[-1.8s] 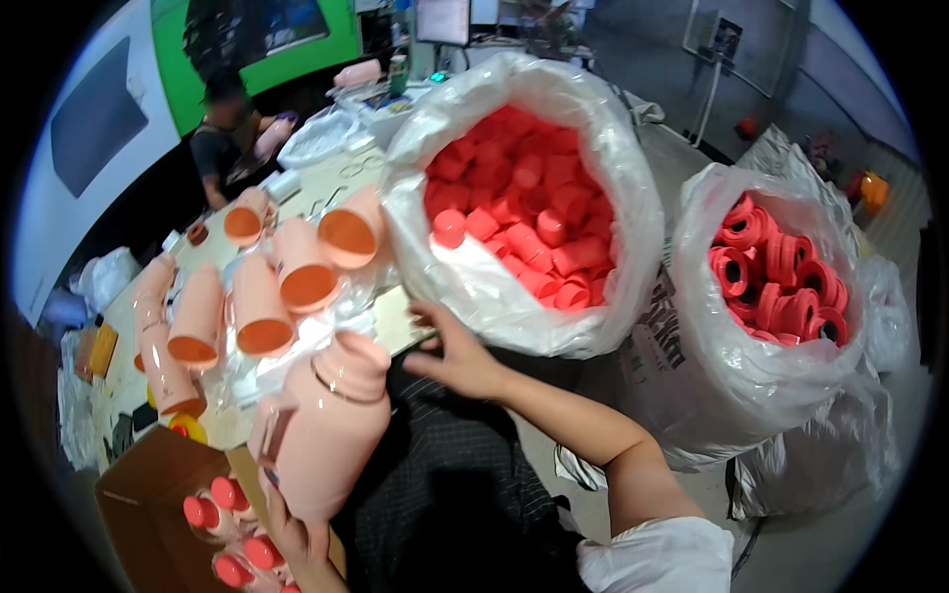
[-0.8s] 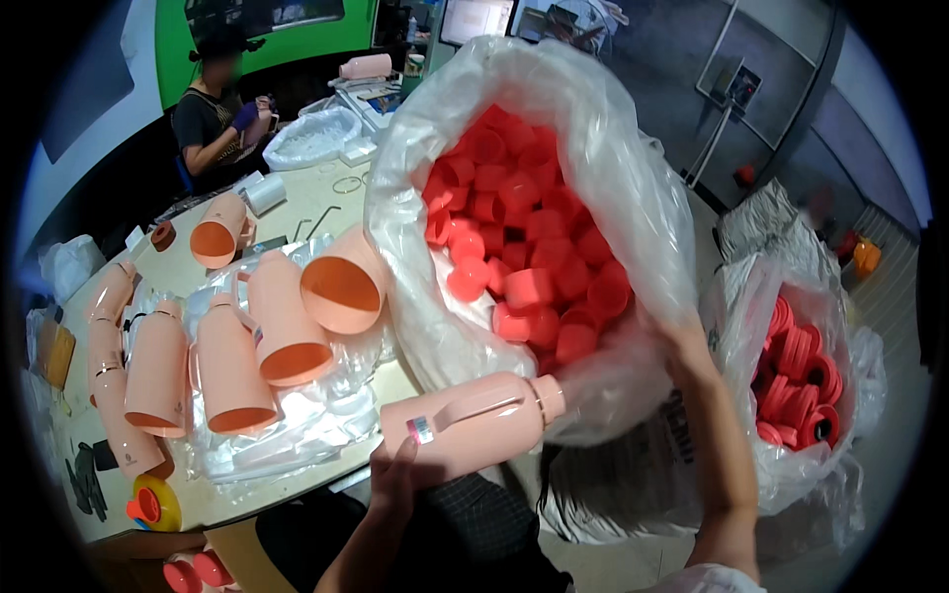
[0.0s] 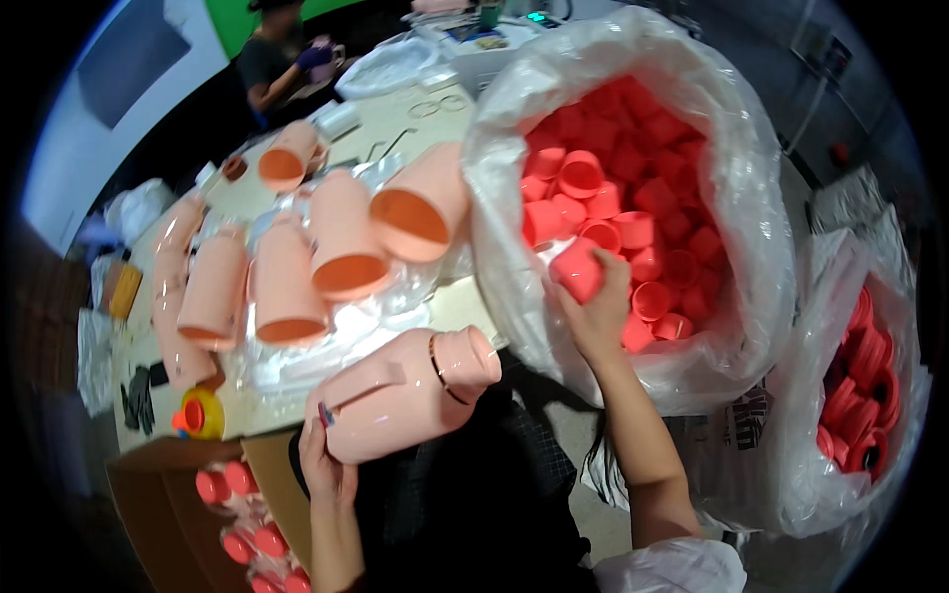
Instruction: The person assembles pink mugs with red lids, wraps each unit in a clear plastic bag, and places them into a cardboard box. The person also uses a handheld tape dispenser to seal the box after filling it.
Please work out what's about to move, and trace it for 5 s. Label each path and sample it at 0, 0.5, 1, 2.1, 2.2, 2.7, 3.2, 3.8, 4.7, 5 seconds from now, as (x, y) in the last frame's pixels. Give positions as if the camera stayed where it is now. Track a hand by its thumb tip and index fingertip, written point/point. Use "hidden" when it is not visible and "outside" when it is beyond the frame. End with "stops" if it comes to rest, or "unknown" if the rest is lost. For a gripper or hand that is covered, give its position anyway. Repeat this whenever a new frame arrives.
pink jug body: (400, 394) (396, 472) (399, 498) (471, 503) (469, 515) (455, 517) (446, 528) (453, 502) (442, 502) (442, 502)
red cup cap: (578, 270) (500, 449) hidden hidden hidden hidden hidden hidden hidden hidden
red ring base lid: hidden hidden hidden (614, 429) (461, 475) (463, 490) (426, 529) (472, 469) (466, 461) (466, 461)
left hand: (312, 418)/(325, 393) (325, 477)/(338, 457) (345, 466)/(350, 474) (410, 519)/(412, 499) (413, 519)/(418, 503) (442, 540)/(426, 511) (443, 541)/(428, 510) (422, 523)/(419, 503) (366, 338)/(362, 339) (362, 330)/(374, 340)
right hand: (572, 284)/(585, 256) (505, 475)/(483, 420) (631, 479)/(649, 451) (617, 452)/(636, 406) (492, 498)/(481, 454) (487, 507)/(480, 463) (483, 498)/(441, 410) (496, 468)/(478, 435) (434, 403)/(430, 405) (432, 390)/(431, 390)

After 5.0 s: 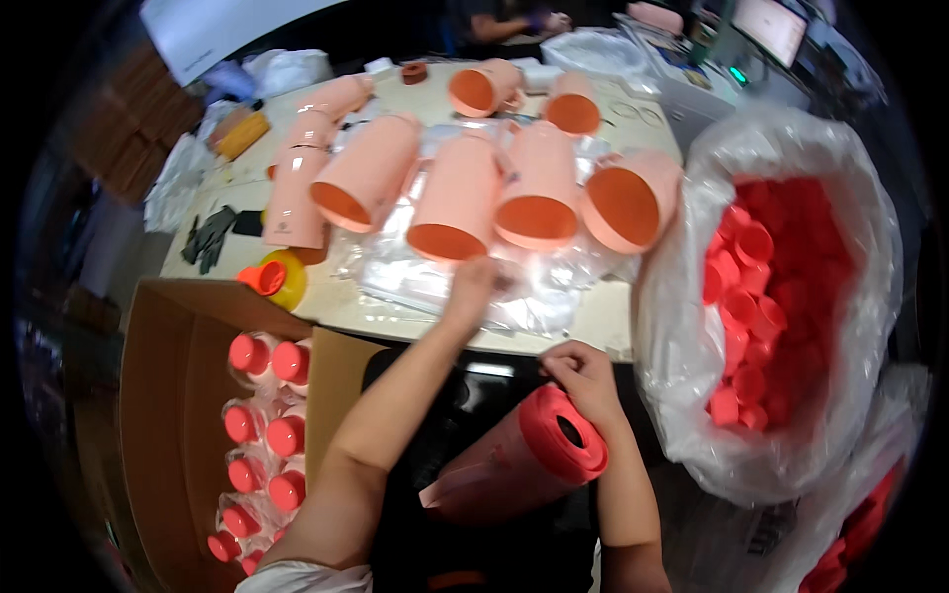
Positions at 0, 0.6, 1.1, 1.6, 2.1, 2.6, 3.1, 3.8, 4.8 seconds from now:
pink jug body: (501, 467) (501, 467) (465, 463) (213, 486) (240, 532) (227, 528) stops
pink jug body: (538, 185) (538, 185) (538, 185) (538, 185) (518, 192) (481, 382) (506, 484) (523, 478) (541, 497)
red cup cap: hidden (432, 512) (270, 502) (194, 480) (235, 539) (220, 532) stops
red cup cap: hidden hidden hidden hidden hidden hidden (696, 290) (591, 487) hidden
red ring base lid: (564, 433) (564, 433) (490, 403) hidden hidden hidden hidden hidden hidden
clear plastic bag: (482, 294) (556, 358) (467, 416) (207, 483) (237, 523) hidden hidden (235, 534) hidden
left hand: (503, 274)/(507, 289) (532, 380)/(527, 393) (440, 502)/(425, 469) (211, 512)/(223, 516) (241, 538)/(230, 533) (424, 433)/(430, 416) (433, 466)/(438, 456) (456, 446)/(462, 454) (514, 528)/(522, 438)
right hand: (547, 362)/(545, 362) (650, 363)/(651, 357) (499, 510)/(513, 468) (329, 548)/(288, 504) (467, 274)/(467, 242) (546, 424)/(550, 405) (704, 304)/(723, 288) (630, 478)/(621, 432) (866, 465)/(875, 461)

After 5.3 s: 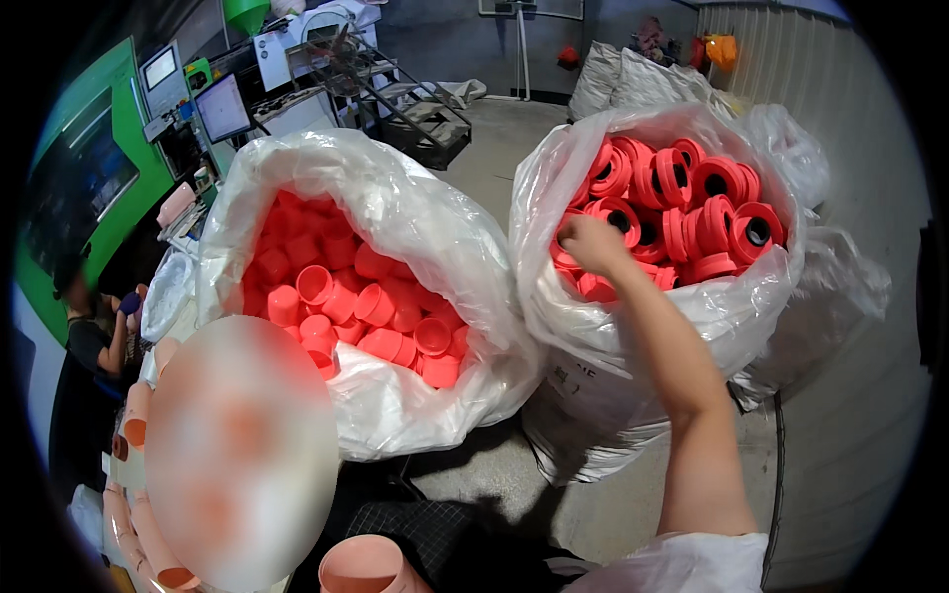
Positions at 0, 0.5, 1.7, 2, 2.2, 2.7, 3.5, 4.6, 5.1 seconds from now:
pink jug body: (368, 569) (370, 570) outside outside outside outside stops
pink jug body: (207, 482) (207, 482) (207, 482) (207, 482) (207, 482) (207, 482) (207, 482) (202, 494) (275, 561)
red ring base lid: hidden hidden (377, 568) (371, 571) (377, 559) (403, 567) (356, 569) stops
clear plastic bag: hidden hidden hidden hidden hidden hidden (249, 532) (254, 522) (234, 507)
left hand: outside/(329, 589) outside outside outside outside outside (253, 514)/(266, 519) (220, 524)/(224, 526) (312, 515)/(292, 509)
right hand: (561, 260)/(564, 255) (570, 279)/(575, 242) outside/(359, 577) outside/(350, 575) (322, 570)/(300, 526) (293, 489)/(305, 512) (316, 529)/(320, 523) (317, 483)/(323, 488) (315, 494)/(325, 498)

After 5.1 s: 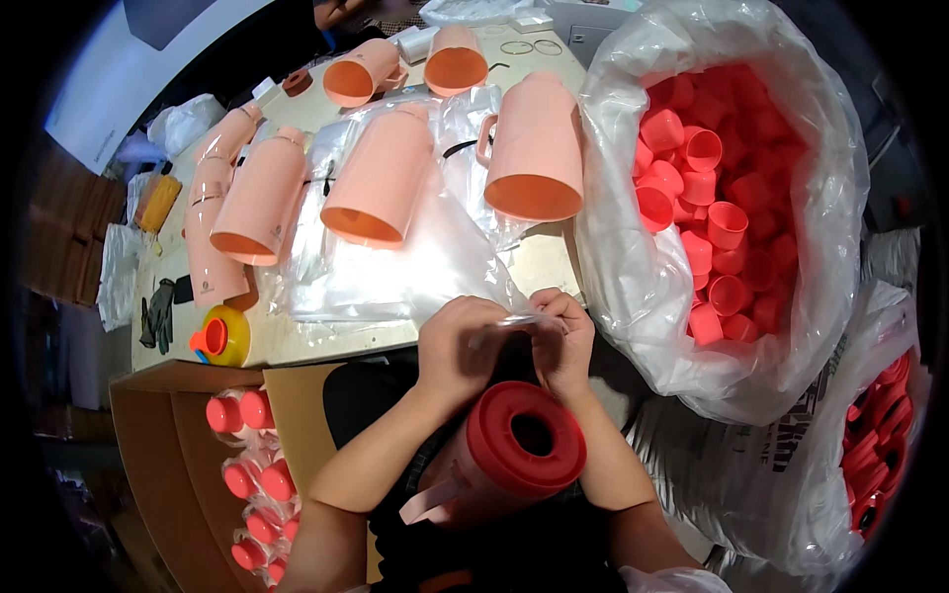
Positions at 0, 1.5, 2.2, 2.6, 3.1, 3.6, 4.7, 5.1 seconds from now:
pink jug body: (482, 471) (482, 471) (458, 456) (215, 493) (263, 509) (238, 510) stops
pink jug body: (380, 176) (380, 176) (380, 176) (380, 176) (380, 176) (370, 341) (448, 412) (422, 482)
red cup cap: hidden hidden hidden (309, 548) (255, 513) (232, 517) stops
red cup cap: hidden hidden hidden hidden hidden hidden (655, 322) (507, 481)
red ring base lid: (526, 437) (526, 437) (469, 414) (139, 474) hidden hidden hidden hidden
clear plastic bag: (472, 274) (476, 312) (431, 462) (182, 493) (259, 507) (207, 504) hidden hidden
left hand: (515, 334)/(503, 312) (488, 361)/(483, 347) (433, 501)/(395, 459) (270, 546)/(253, 530) (289, 527)/(289, 533) (264, 452)/(246, 439) (370, 414)/(384, 405) (375, 438)/(386, 431)
right hand: (542, 317)/(541, 326) (516, 356)/(510, 340) (503, 483)/(508, 446) (333, 558)/(280, 512) (452, 405)/(442, 359) (412, 396)/(411, 290) (679, 317)/(679, 293) (508, 504)/(494, 455)

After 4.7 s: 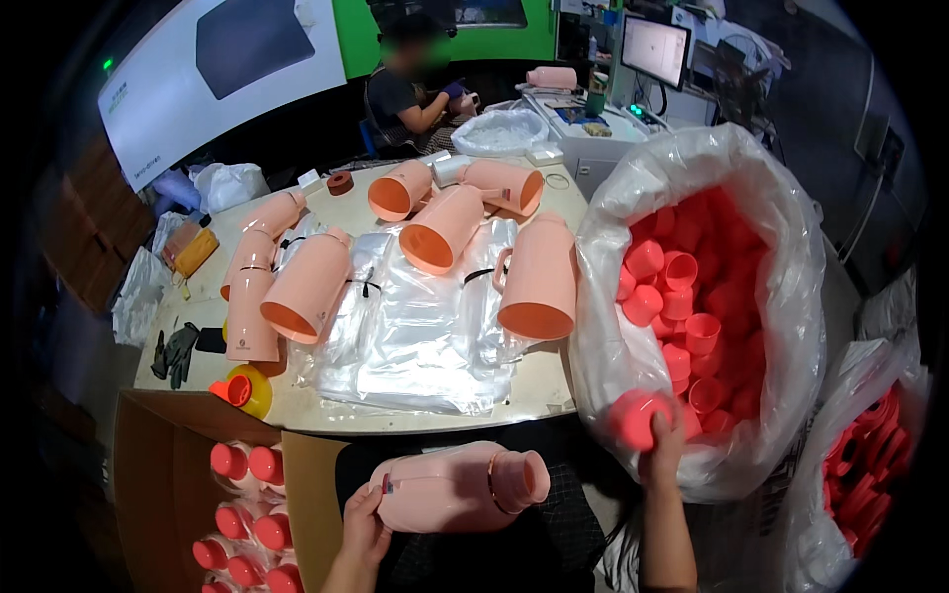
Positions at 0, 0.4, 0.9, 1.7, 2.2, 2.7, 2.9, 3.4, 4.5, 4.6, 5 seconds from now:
pink jug body: (452, 488) (435, 528) (422, 474) (501, 532) (498, 532) (482, 554) (473, 547) (463, 548) (479, 538) stops
red cup cap: (639, 420) (502, 536) (502, 533) (432, 577) (425, 579) hidden hidden hidden hidden hidden hidden
red ring base lid: hidden hidden hidden hidden hidden (513, 499) (512, 518) (511, 516) (535, 507) stops
clear plastic bag: hidden hidden hidden hidden hidden hidden hidden hidden (424, 355) (423, 348) (461, 381)
left hand: (377, 484)/(390, 479) (378, 506)/(390, 501) (357, 460)/(353, 459) (456, 538)/(458, 508) (452, 537)/(456, 511) (447, 554)/(453, 530) (434, 550)/(440, 527) (473, 568)/(466, 532) (434, 375)/(428, 375) (424, 352)/(422, 360) (456, 401)/(466, 409)
right hand: (659, 413)/(661, 395) (504, 556)/(496, 511) (501, 541)/(509, 506) (822, 476)/(829, 478) (847, 470)/(842, 477) (519, 543)/(512, 499) (522, 562)/(509, 522) (514, 554)/(503, 512) (483, 461)/(479, 466) (489, 444)/(488, 450) (495, 422)/(492, 412)

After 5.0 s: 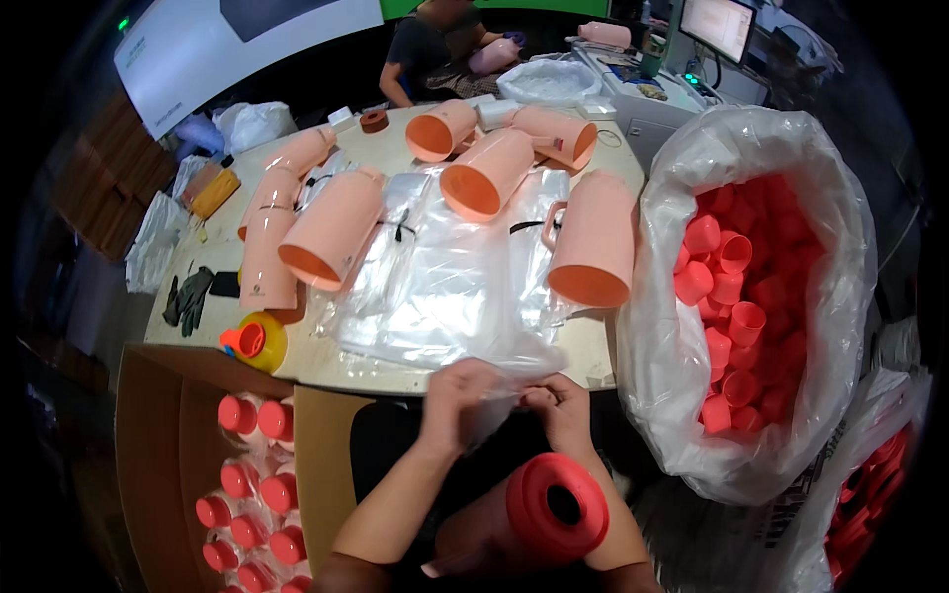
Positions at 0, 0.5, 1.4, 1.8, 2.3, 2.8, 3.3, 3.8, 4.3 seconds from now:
pink jug body: (492, 529) (492, 529) (221, 482) (209, 463) (213, 492) (213, 492) (213, 492) hidden hidden
pink jug body: (593, 239) (593, 239) (593, 239) (593, 239) (501, 307) (469, 383) (471, 470) (410, 477) (510, 511)
red cup cap: hidden (438, 549) (292, 555) (202, 468) (204, 495) (204, 495) (204, 495) hidden hidden
red cup cap: hidden hidden hidden hidden hidden (700, 395) (577, 469) (494, 537) hidden
red ring base lid: (558, 507) (558, 507) (157, 422) hidden hidden hidden hidden hidden hidden
clear plastic bag: (497, 348) (538, 401) (225, 470) (216, 459) hidden hidden hidden hidden hidden
left hand: (491, 372)/(500, 382) (469, 418)/(474, 424) (273, 547)/(268, 543) (230, 488)/(235, 486) (380, 468)/(392, 449) (404, 413)/(409, 392) (378, 446)/(400, 440) (290, 415)/(301, 417) (471, 515)/(474, 473)
right hand: (528, 396)/(526, 385) (628, 379)/(636, 383) (325, 545)/(310, 508) (429, 497)/(414, 463) (495, 334)/(504, 314) (682, 396)/(704, 383) (600, 480)/(583, 422) (505, 516)/(474, 514) (830, 442)/(831, 455)

